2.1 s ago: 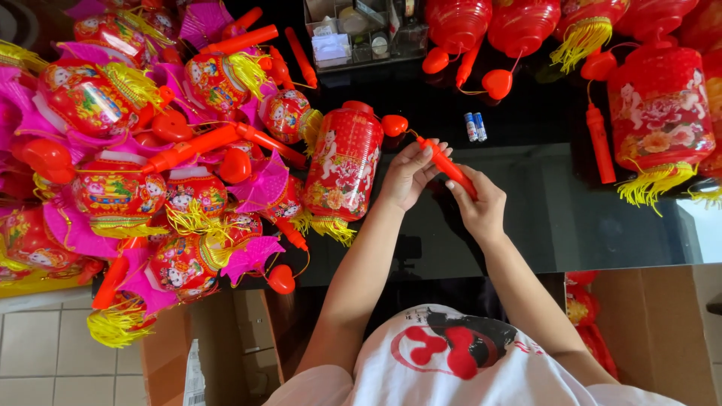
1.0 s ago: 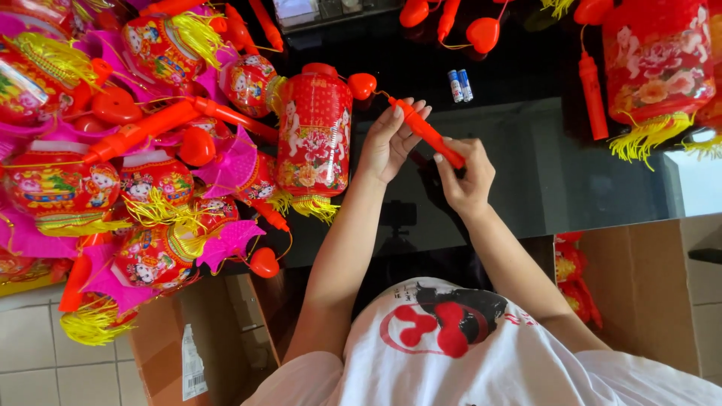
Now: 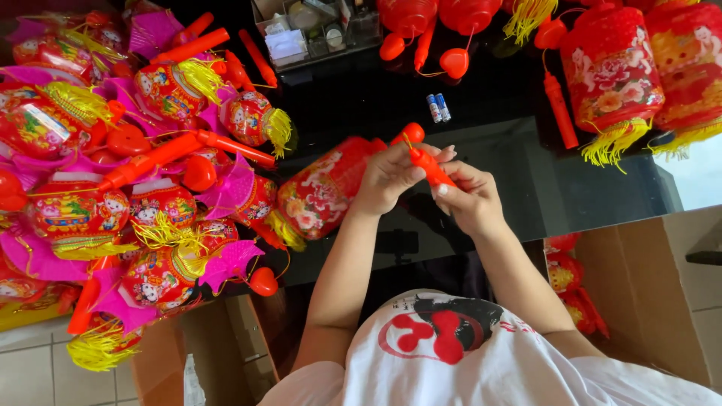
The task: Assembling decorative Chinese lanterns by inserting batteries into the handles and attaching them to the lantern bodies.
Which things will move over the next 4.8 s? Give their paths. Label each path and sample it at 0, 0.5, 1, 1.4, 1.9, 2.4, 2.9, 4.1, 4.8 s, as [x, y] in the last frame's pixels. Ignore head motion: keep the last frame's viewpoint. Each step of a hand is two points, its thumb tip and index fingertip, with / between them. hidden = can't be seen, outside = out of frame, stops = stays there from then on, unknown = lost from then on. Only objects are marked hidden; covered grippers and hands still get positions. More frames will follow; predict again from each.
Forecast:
red cylindrical lantern: [327, 189] [355, 179] [457, 118] [516, 122] [555, 203] [567, 243] stops
red lantern handle: [432, 171] [517, 144] [511, 91] hidden hidden hidden hidden hidden hidden
red cylindrical lantern: [611, 70] [611, 70] hidden hidden hidden hidden [614, 70] hidden [386, 130]
red lantern handle: [560, 111] [560, 111] [560, 111] [560, 111] [560, 111] [560, 111] [560, 111] [375, 94] [334, 137]
left hand: [435, 172]/[441, 143] [364, 226]/[318, 148] [441, 136]/[410, 81] [502, 143]/[464, 115] [519, 279]/[528, 242] [534, 312]/[558, 285] [406, 148]/[370, 117] [394, 104]/[347, 51] [364, 139]/[332, 100]
right hand: [435, 186]/[431, 179] [525, 170]/[509, 142] [512, 125]/[508, 92] [513, 132]/[521, 109] [550, 205]/[531, 201] [598, 237]/[604, 259] [599, 98]/[655, 78] unknown

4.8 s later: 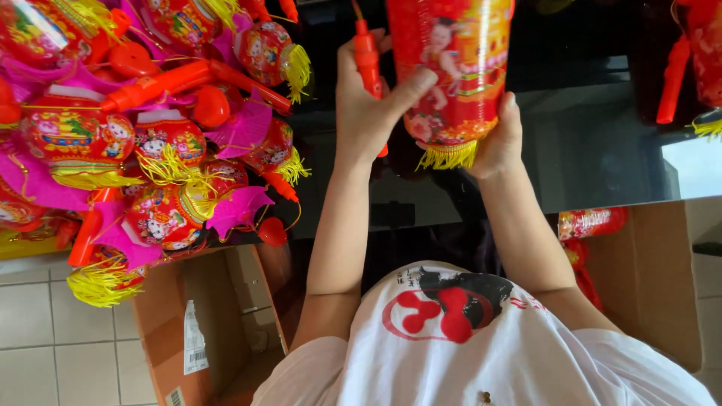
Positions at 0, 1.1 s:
red cylindrical lantern: [451, 65] [434, 49]
red lantern handle: [370, 81] [397, 35]
left hand: [420, 78]/[380, 32] [414, 41]/outside
right hand: [507, 100]/[455, 71] [469, 105]/[477, 103]

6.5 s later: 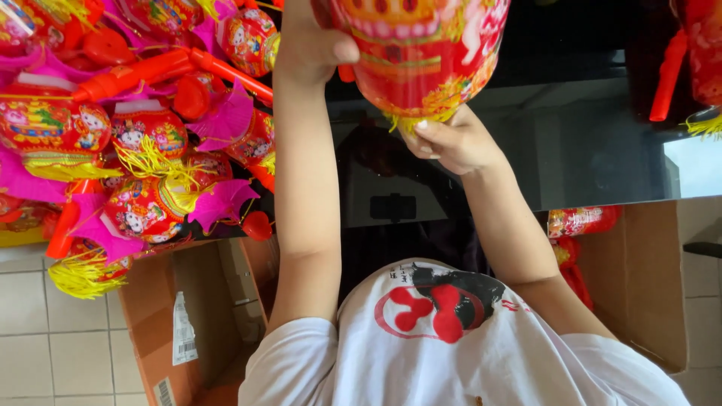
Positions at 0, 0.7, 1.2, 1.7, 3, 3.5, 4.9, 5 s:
red cylindrical lantern: [420, 51] [456, 52] [431, 69] [448, 117] [410, 79] [422, 78] [426, 63] [436, 59]
red lantern handle: hidden [362, 71] [349, 81] [368, 83] [354, 104] [369, 114] [365, 107] [367, 104]
right hand: [418, 128]/[414, 136] [485, 90]/[452, 49] [466, 103]/[437, 70] [468, 123]/[467, 68] [484, 87]/[426, 79] [471, 109]/[438, 87] [454, 96]/[448, 62] [479, 92]/[447, 72]

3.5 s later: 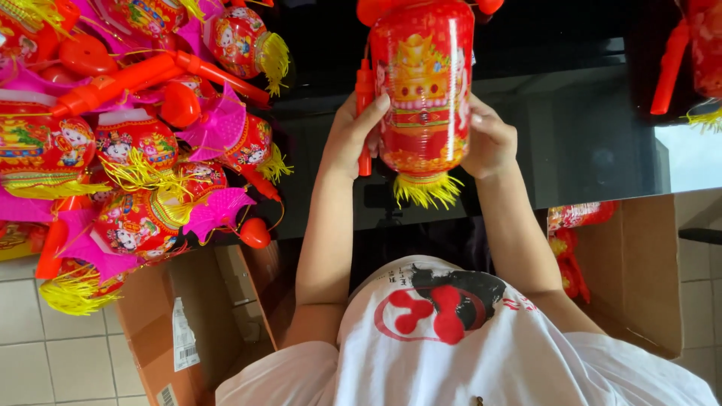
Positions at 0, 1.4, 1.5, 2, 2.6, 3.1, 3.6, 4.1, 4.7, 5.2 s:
red cylindrical lantern: [422, 88] [426, 72] [437, 68] [442, 76] [357, 91] [319, 45] stops
red lantern handle: [364, 117] [359, 111] [362, 108] [335, 100] [412, 76] [447, 61] [442, 69] [437, 68] stops
left hand: [387, 103]/[391, 90] [380, 82]/[380, 70] [385, 90]/[386, 69] [316, 69]/[360, 50] [406, 44]/[416, 31] [441, 32]/[455, 21] [422, 46]/[434, 30] [413, 43]/[425, 31] [411, 50]/[424, 41] [405, 43]/[416, 37]
right hand: [471, 111]/[435, 87] [452, 98]/[444, 60] [479, 94]/[444, 72] [472, 118]/[446, 62] [429, 94]/[404, 97] [446, 100]/[449, 105] [461, 92]/[449, 92] [469, 89]/[457, 99] [453, 101]/[460, 94] [454, 99]/[461, 91]

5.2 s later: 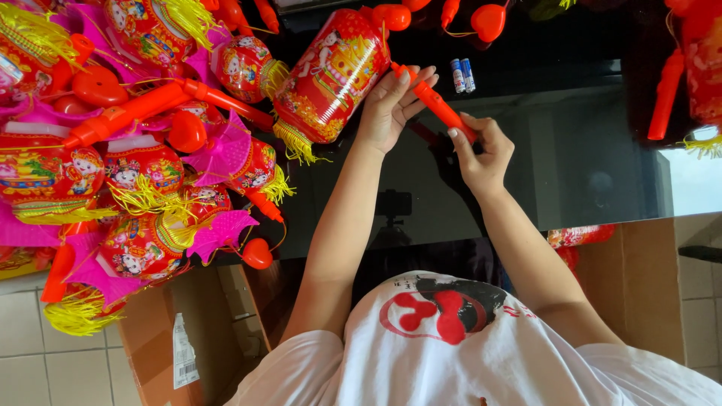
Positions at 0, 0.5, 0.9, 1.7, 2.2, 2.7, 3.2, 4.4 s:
red lantern handle: [437, 105] [423, 104] [408, 102] [418, 105] [420, 106] [423, 99] [424, 102] [418, 98]
blue and white battery: [458, 76] [458, 76] [459, 76] [441, 92] hidden hidden hidden hidden
blue and white battery: [468, 74] [468, 74] [468, 74] [468, 74] [461, 63] [453, 52] [458, 66] hidden
left hand: [406, 77]/[418, 71] [426, 104]/[422, 86] [420, 111]/[402, 103] [424, 114]/[405, 108] [430, 117]/[410, 109] [432, 113]/[416, 106] [432, 115]/[414, 110] [379, 70]/[395, 71]
right hand: [454, 129]/[461, 121] [448, 121]/[458, 110] [446, 86]/[465, 75] [448, 95]/[448, 72] [459, 68]/[469, 39] [453, 66]/[463, 29] [462, 74]/[473, 39] [432, 118]/[434, 106]

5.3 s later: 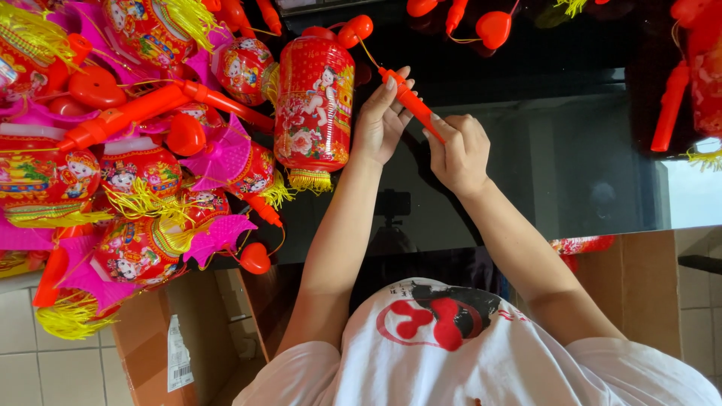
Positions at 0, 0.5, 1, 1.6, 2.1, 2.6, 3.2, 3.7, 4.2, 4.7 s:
left hand: [391, 83]/[405, 70] [397, 86]/[411, 71] [396, 87]/[413, 74] [400, 86]/[412, 75] [396, 83]/[404, 70] [391, 80]/[411, 68] [397, 89]/[414, 75] [404, 92]/[420, 79] [392, 90]/[408, 80] [400, 88]/[417, 76]
right hand: [432, 126]/[437, 118] [431, 124]/[439, 117] [428, 130]/[437, 116] [439, 118]/[430, 113] [434, 118]/[439, 100] [425, 125]/[431, 104] [434, 124]/[430, 110] [448, 109]/[428, 129] [423, 133]/[416, 137] [423, 124]/[441, 119]

